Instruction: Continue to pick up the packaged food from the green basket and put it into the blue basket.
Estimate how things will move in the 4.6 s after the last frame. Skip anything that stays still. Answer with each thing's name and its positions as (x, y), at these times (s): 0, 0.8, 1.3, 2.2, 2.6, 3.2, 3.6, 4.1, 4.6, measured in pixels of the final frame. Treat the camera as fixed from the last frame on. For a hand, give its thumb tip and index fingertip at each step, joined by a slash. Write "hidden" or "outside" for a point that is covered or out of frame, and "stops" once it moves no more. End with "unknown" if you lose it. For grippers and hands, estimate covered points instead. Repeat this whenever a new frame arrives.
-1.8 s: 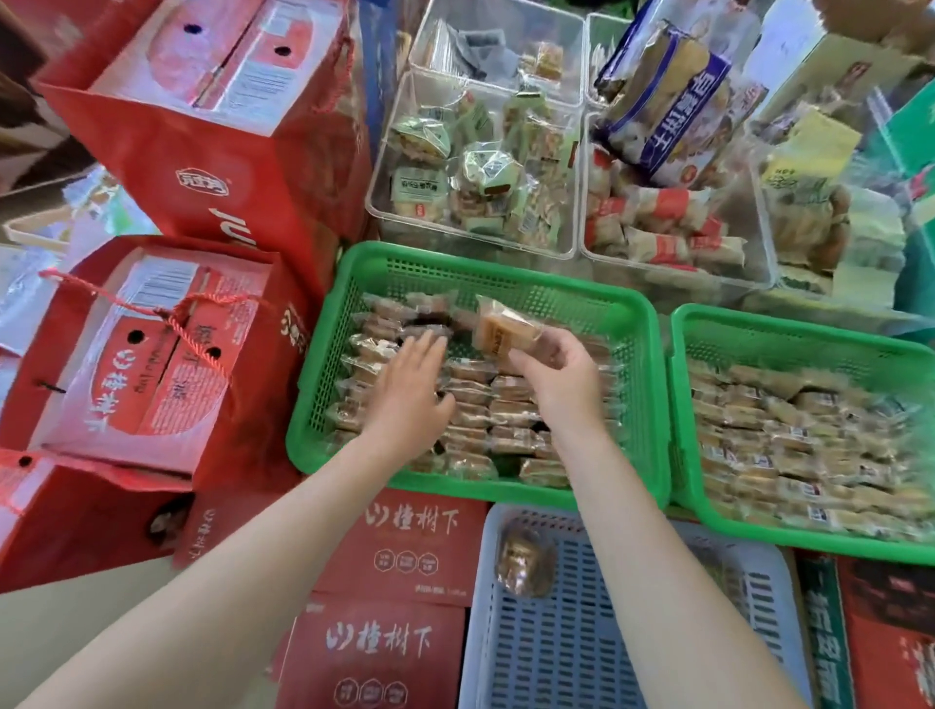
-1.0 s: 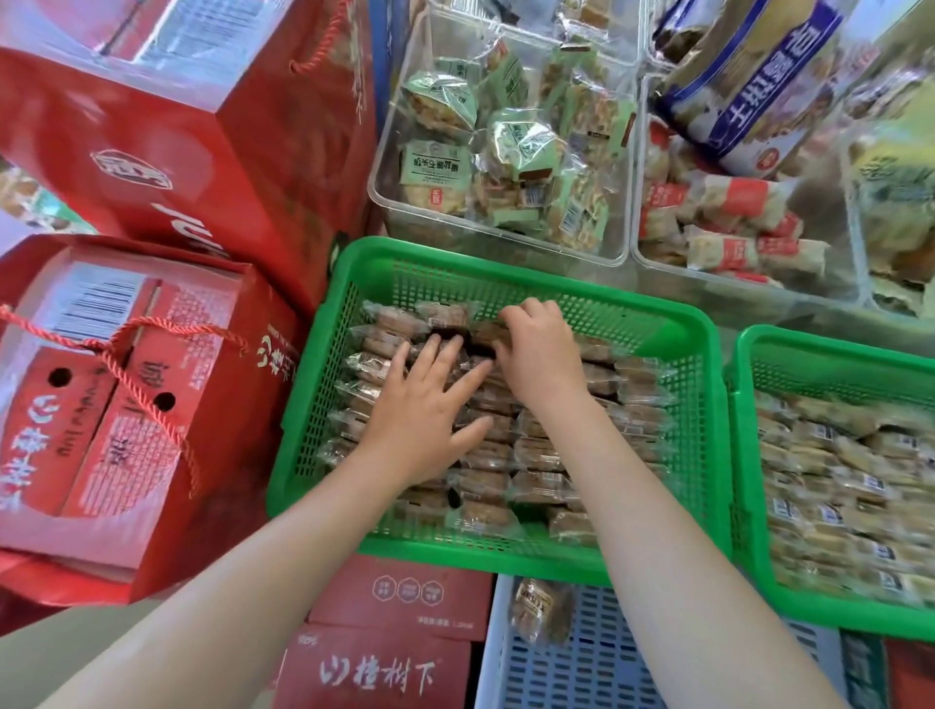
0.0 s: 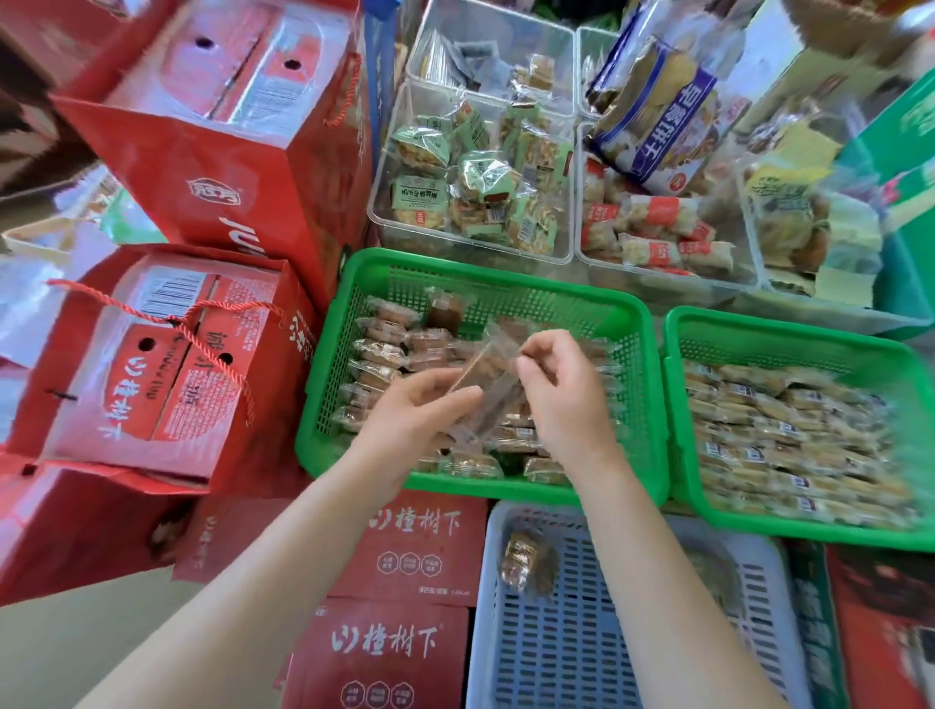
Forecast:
clear-wrapped brown cracker packet: (486, 383) (483, 621) (467, 677) outside outside outside (462, 612) (499, 334) (486, 328)
left hand: (485, 393)/(478, 375) (422, 636)/(431, 630) (381, 699)/(395, 673) outside outside outside (422, 688)/(407, 606) (420, 394)/(413, 362) (460, 327)/(452, 291)
right hand: (520, 354)/(516, 355) (539, 598)/(522, 626) (528, 685)/(509, 657) outside outside outside (534, 599)/(471, 642) (512, 352)/(525, 345) (501, 340)/(496, 322)

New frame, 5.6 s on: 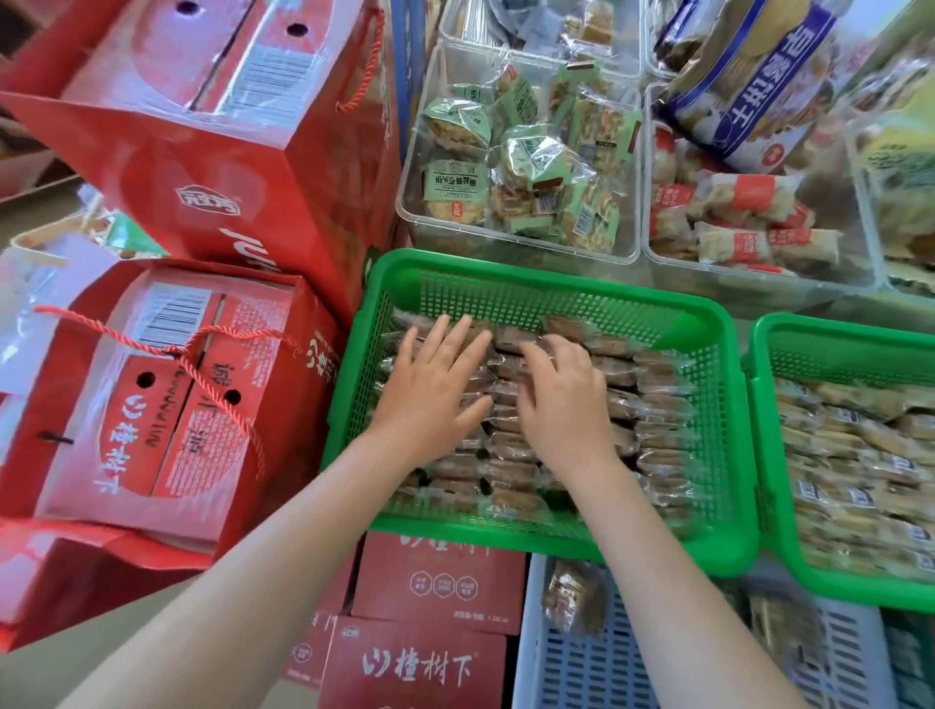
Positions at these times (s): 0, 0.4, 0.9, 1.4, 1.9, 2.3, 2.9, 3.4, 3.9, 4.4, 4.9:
clear-wrapped brown cracker packet: (514, 504) (485, 501) (448, 497) (459, 573) outside outside outside outside outside outside (496, 540)
left hand: (495, 387)/(485, 324) (419, 545)/(410, 498) (429, 543)/(416, 483) (464, 624)/(446, 512) outside outside outside outside outside outside (390, 583)/(390, 535)
right hand: (523, 382)/(525, 347) (473, 491)/(480, 500) (459, 489)/(462, 486) (508, 565)/(507, 578) outside outside outside outside outside outside (511, 564)/(531, 534)

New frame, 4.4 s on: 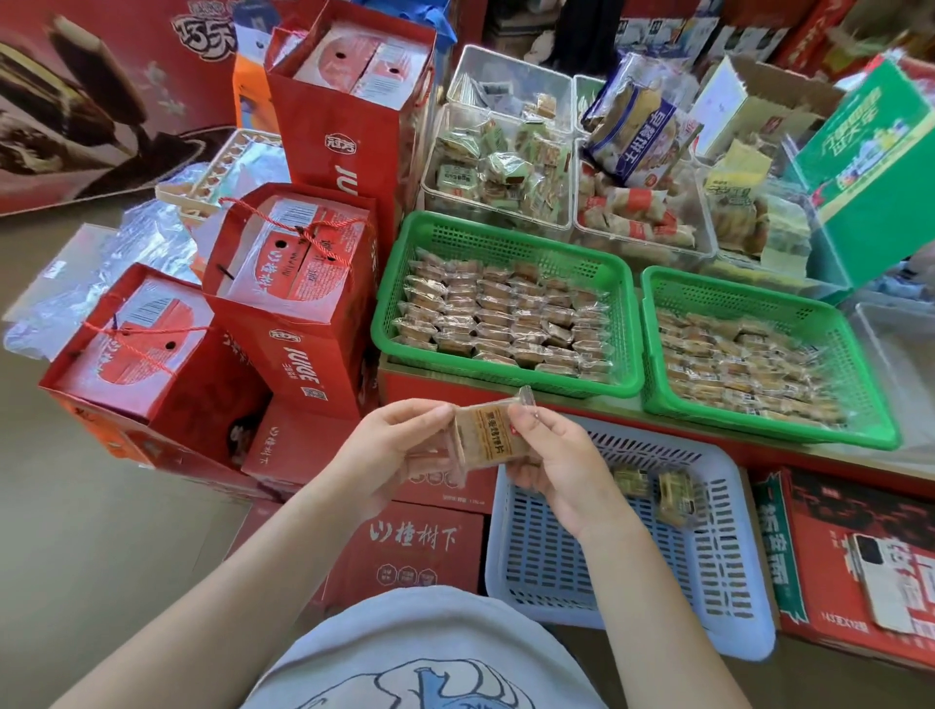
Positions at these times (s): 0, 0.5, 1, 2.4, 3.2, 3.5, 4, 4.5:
clear-wrapped brown cracker packet: (489, 434) (487, 327) (455, 344) hidden hidden hidden hidden hidden
clear-wrapped brown cracker packet: hidden hidden hidden (479, 306) (485, 405) (465, 433) (463, 477) (473, 488)
left hand: (451, 411)/(462, 415) (423, 362)/(422, 342) (436, 369)/(424, 343) (454, 326)/(445, 313) (443, 394)/(448, 402) (432, 406)/(435, 417) (450, 433)/(452, 435) (473, 465)/(467, 440)
right hand: (510, 408)/(490, 416) (496, 335)/(507, 321) (461, 348)/(456, 338) (510, 292)/(511, 296) (534, 364)/(523, 388) (521, 397)/(507, 411) (479, 423)/(481, 438) (487, 411)/(493, 435)

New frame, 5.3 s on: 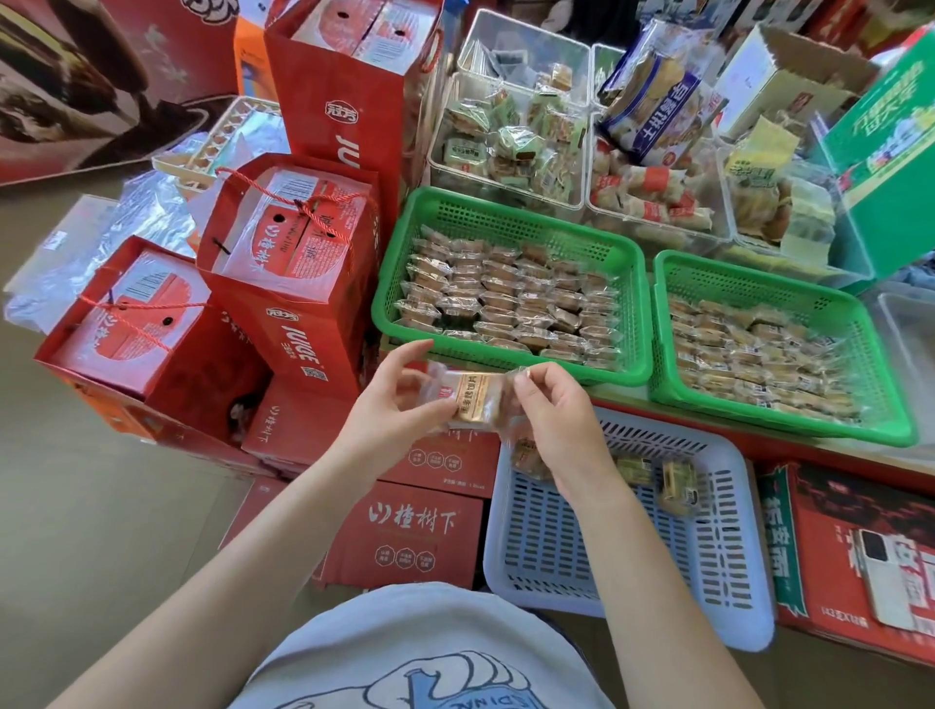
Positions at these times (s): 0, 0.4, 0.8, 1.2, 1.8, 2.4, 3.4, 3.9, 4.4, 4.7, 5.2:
clear-wrapped brown cracker packet: (470, 398) (472, 354) (490, 291) (462, 311) hidden hidden hidden hidden hidden hidden hidden
clear-wrapped brown cracker packet: hidden hidden hidden hidden hidden (480, 268) (496, 410) (491, 439) (498, 452) (484, 451) (469, 449)
left hand: (457, 398)/(435, 340) (471, 368)/(460, 350) (436, 311)/(436, 299) (443, 319)/(426, 310) (462, 322)/(459, 316) (471, 301)/(449, 272) (444, 381)/(453, 399) (443, 411)/(464, 426) (452, 419)/(468, 412) (440, 421)/(448, 411) (466, 451)/(467, 422)
right hand: (518, 376)/(509, 393) (518, 334)/(507, 349) (497, 301)/(510, 287) (481, 322)/(471, 307) (471, 306)/(476, 308) (513, 280)/(507, 279) (560, 370)/(543, 389) (543, 396)/(521, 401) (545, 408)/(523, 421) (523, 414)/(505, 421) (522, 395)/(489, 393)

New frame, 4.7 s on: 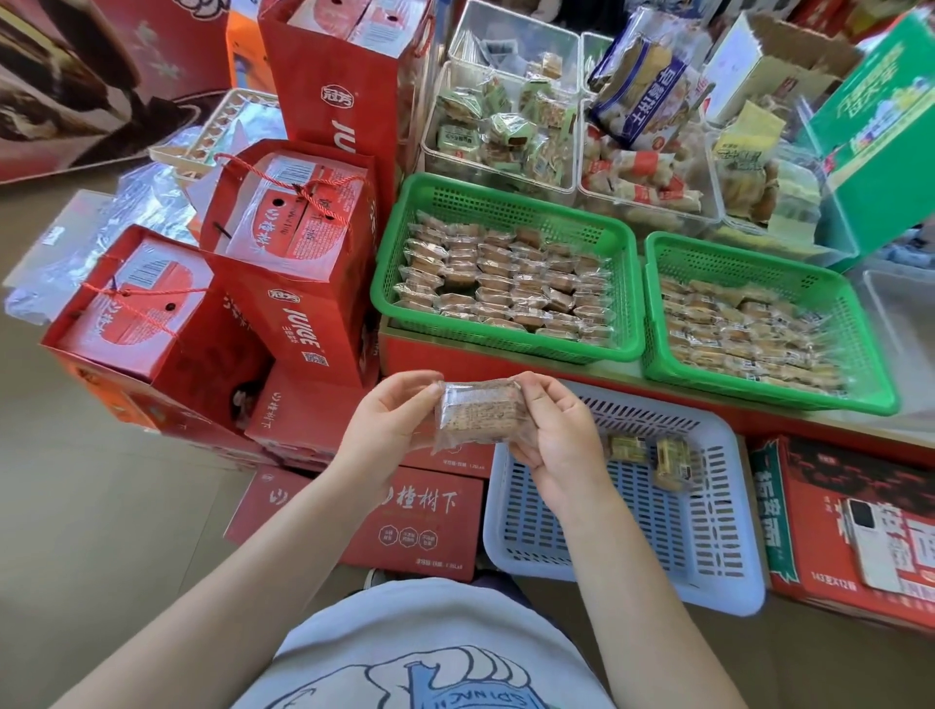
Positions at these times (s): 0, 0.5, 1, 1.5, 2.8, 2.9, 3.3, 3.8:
clear-wrapped brown cracker packet: (484, 414) (469, 411) (480, 382) (494, 295) (459, 279) (459, 279) (459, 279) hidden
clear-wrapped brown cracker packet: hidden hidden hidden hidden (456, 269) (456, 269) (458, 270) (494, 234)
left hand: (441, 387)/(448, 379) (466, 413)/(467, 389) (454, 348)/(474, 373) (430, 303)/(433, 308) (456, 298)/(458, 276) (454, 299)/(456, 277) (451, 301)/(453, 281) (442, 274)/(444, 274)
right hand: (520, 378)/(503, 387) (519, 358)/(487, 361) (507, 347)/(478, 367) (492, 302)/(506, 288) (477, 270)/(480, 266) (471, 270)/(482, 269) (474, 264)/(477, 267) (526, 244)/(523, 244)

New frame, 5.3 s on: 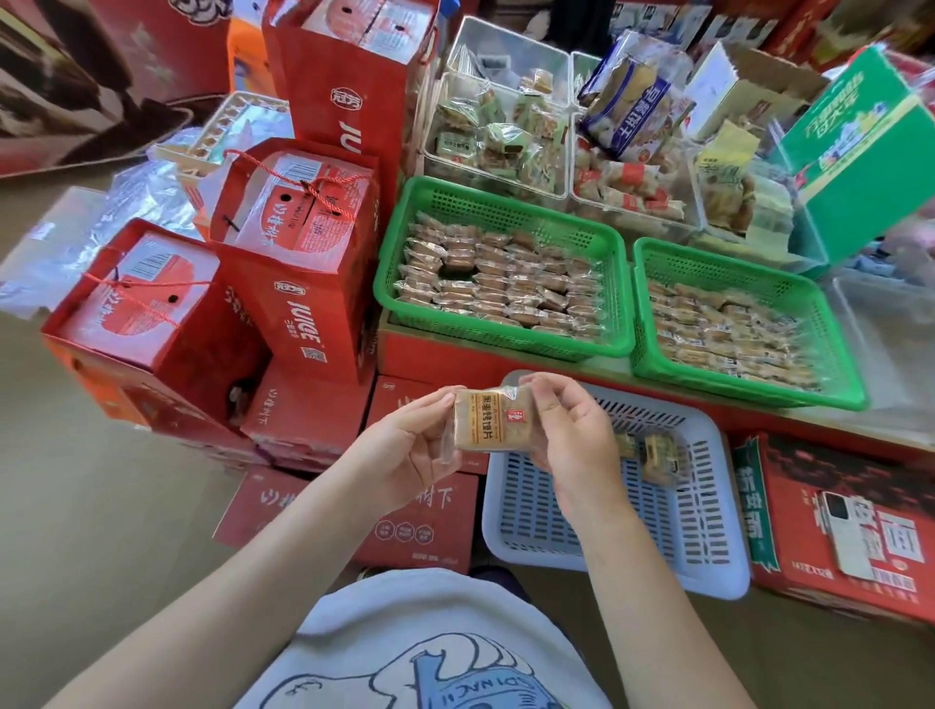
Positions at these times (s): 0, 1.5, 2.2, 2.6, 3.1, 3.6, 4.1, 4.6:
clear-wrapped brown cracker packet: (492, 420) (465, 351) (467, 247) (453, 261) stops
clear-wrapped brown cracker packet: (460, 254) (460, 254) (460, 254) (460, 254) (460, 254) (464, 245) (500, 234) (479, 336)
left hand: (462, 402)/(484, 395) (440, 332)/(449, 334) (445, 286)/(438, 260) (445, 289)/(435, 250) (453, 290)/(453, 266) (454, 290)/(451, 271) (439, 252)/(445, 265) (460, 321)/(466, 325)
right hand: (535, 378)/(516, 384) (492, 342)/(486, 359) (478, 245)/(487, 258) (440, 262)/(456, 264) (471, 253)/(482, 250) (477, 244)/(479, 246) (531, 241)/(521, 239) (507, 326)/(503, 331)

